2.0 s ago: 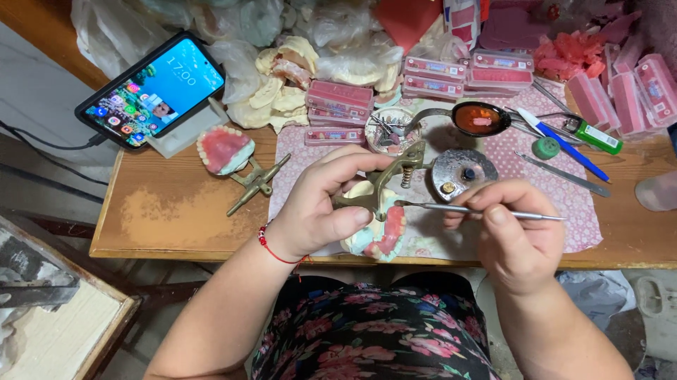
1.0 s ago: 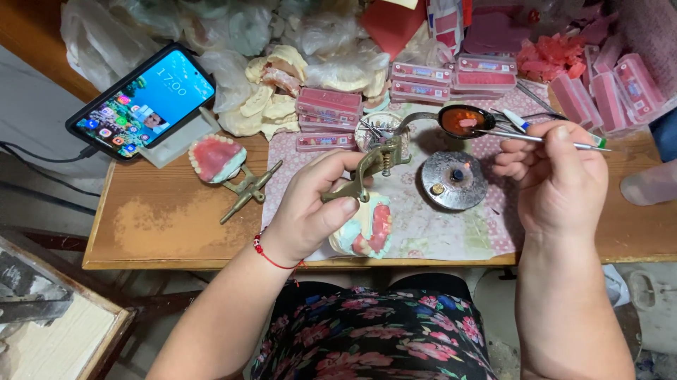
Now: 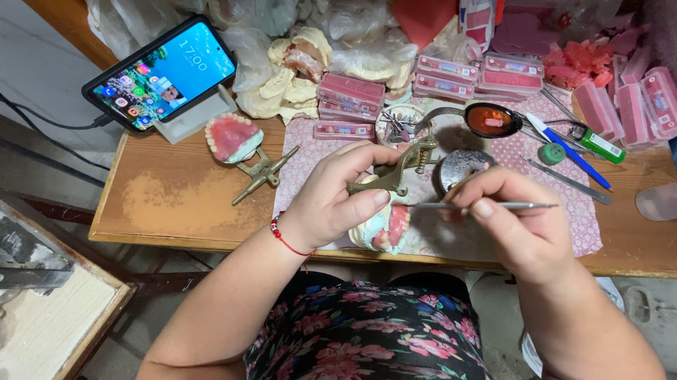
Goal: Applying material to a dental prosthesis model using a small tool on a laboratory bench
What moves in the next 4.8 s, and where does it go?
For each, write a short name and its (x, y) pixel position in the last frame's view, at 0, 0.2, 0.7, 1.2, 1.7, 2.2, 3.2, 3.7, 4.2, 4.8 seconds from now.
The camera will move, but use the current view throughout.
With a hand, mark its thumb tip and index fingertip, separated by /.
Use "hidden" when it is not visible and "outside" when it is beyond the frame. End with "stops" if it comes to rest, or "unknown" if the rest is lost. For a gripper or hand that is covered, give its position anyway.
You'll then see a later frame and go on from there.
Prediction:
brass articulator with lower denture model: (385, 207) (383, 206) (385, 205) (388, 198) (390, 199) (388, 202) (390, 200) (396, 200) (391, 194) (375, 190)
thin metal wax spatula: (476, 205) (481, 229) (462, 249) (573, 144) (531, 189) (465, 241) (465, 259) (473, 251) (551, 210) (557, 186)
left hand: (385, 194)/(400, 160) (385, 194)/(398, 159) (387, 193)/(399, 157) (384, 191)/(396, 154) (387, 191)/(399, 156) (394, 200)/(408, 160) (395, 212)/(411, 160) (390, 212)/(409, 154) (379, 191)/(398, 149) (341, 173)/(366, 147)
right hand: (478, 205)/(461, 204) (465, 231)/(451, 230) (457, 253)/(441, 248) (601, 134)/(564, 134) (537, 177)/(513, 181) (456, 245)/(442, 237) (450, 270)/(442, 253) (470, 264)/(445, 247) (559, 209)/(528, 199) (575, 172)/(549, 178)

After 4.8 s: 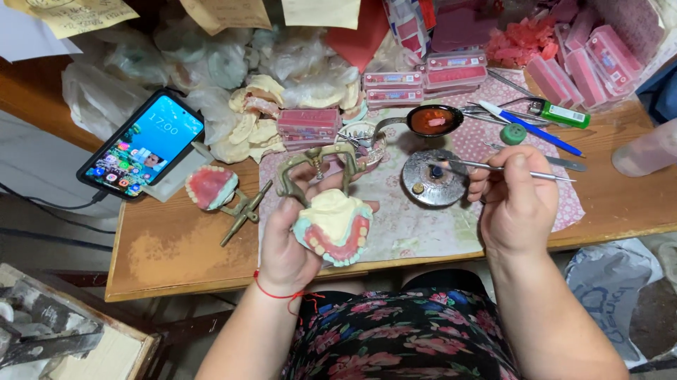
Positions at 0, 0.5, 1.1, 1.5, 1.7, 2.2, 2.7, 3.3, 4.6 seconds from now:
brass articulator with lower denture model: (330, 211) (329, 220) (324, 222) (327, 224) (326, 224) (317, 222) stops
thin metal wax spatula: (506, 170) (523, 170) (512, 148) (432, 236) (421, 248) (408, 264) (418, 257) (505, 143) (413, 260)
left hand: (293, 203)/(316, 173) (306, 220)/(300, 190) (299, 225)/(310, 194) (301, 221)/(314, 196) (299, 219)/(313, 196) (283, 218)/(309, 188) (285, 215)/(295, 202) (282, 213)/(296, 202) (281, 209)/(313, 187)
right hand: (517, 154)/(499, 163) (529, 152)/(511, 163) (520, 136)/(506, 139) (440, 242)/(425, 232) (423, 251)/(410, 245) (410, 277)/(396, 260) (421, 265)/(403, 252) (508, 129)/(494, 133) (413, 273)/(399, 254)

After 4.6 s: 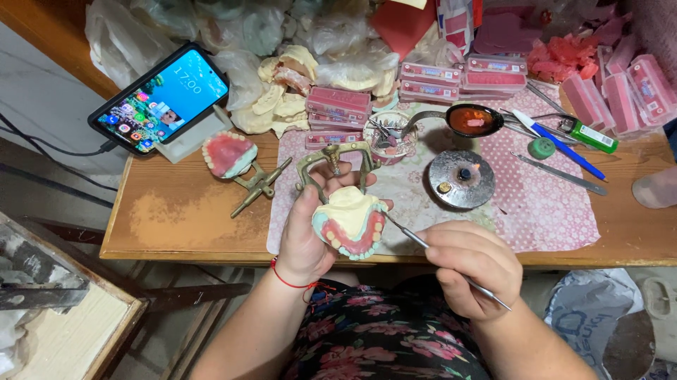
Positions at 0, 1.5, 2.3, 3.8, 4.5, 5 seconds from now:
brass articulator with lower denture model: (346, 206) (339, 200) (173, 234) (248, 225) (306, 220) (332, 206)
thin metal wax spatula: (446, 261) (584, 186) (527, 188) stops
left hand: (312, 189)/(346, 172) (299, 189)/(323, 173) (72, 295)/(143, 219) (163, 245)/(210, 203) (137, 298)/(226, 241) (179, 321)/(177, 298)
right hand: (446, 274)/(429, 253) (589, 179)/(564, 168) (457, 254)/(450, 236) (255, 288)/(259, 197) (319, 284)/(329, 178) (347, 260)/(362, 159)

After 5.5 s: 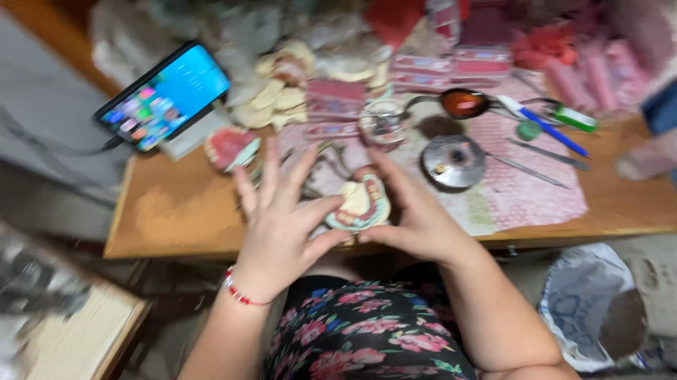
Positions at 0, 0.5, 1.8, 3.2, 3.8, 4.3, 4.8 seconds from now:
brass articulator with lower denture model: (350, 195) (343, 191) (352, 180) stops
flat-ended metal carving tool: hidden (544, 106) (526, 111) (580, 145) (392, 137) (378, 134) (369, 139)
blue and white pen: (544, 127) (544, 127) (545, 82) (556, 92) stops
left hand: (350, 236)/(343, 204) (365, 228)/(351, 204) (370, 223)/(354, 194) (358, 217)/(347, 204) (361, 209)/(353, 201) (358, 206)/(349, 203) (356, 208)/(347, 204)
right hand: (360, 238)/(370, 153) (414, 212)/(412, 177) (549, 133)/(548, 120) (573, 149)/(576, 148) (370, 180)/(379, 175) (362, 182)/(374, 180) (356, 187)/(365, 186)

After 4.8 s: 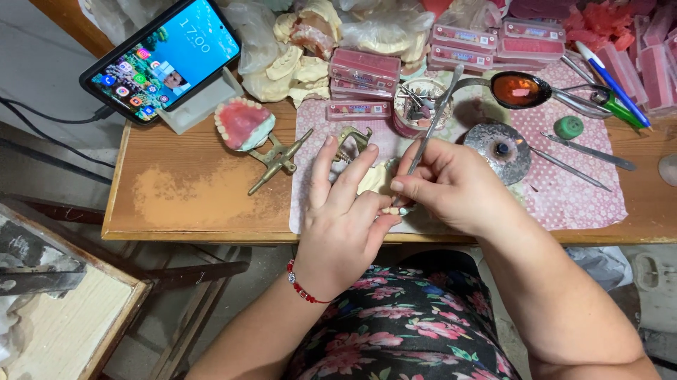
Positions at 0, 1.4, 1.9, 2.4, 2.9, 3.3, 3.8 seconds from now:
flat-ended metal carving tool: (428, 134) (619, 123) (624, 115) stops
small round green cap: (568, 127) (568, 127) (575, 127) (572, 68) stops
left hand: (396, 209)/(385, 204) (434, 192)/(426, 189) (442, 188)/(436, 184) (440, 187)/(431, 190) (428, 180)/(417, 190) (253, 165)/(258, 169) (222, 179)/(208, 170)
right hand: (392, 183)/(403, 182) (612, 142)/(621, 133) (588, 135)/(595, 115) (571, 77)/(581, 66) (600, 135)/(603, 127) (579, 174)/(577, 177) (605, 175)/(592, 160)

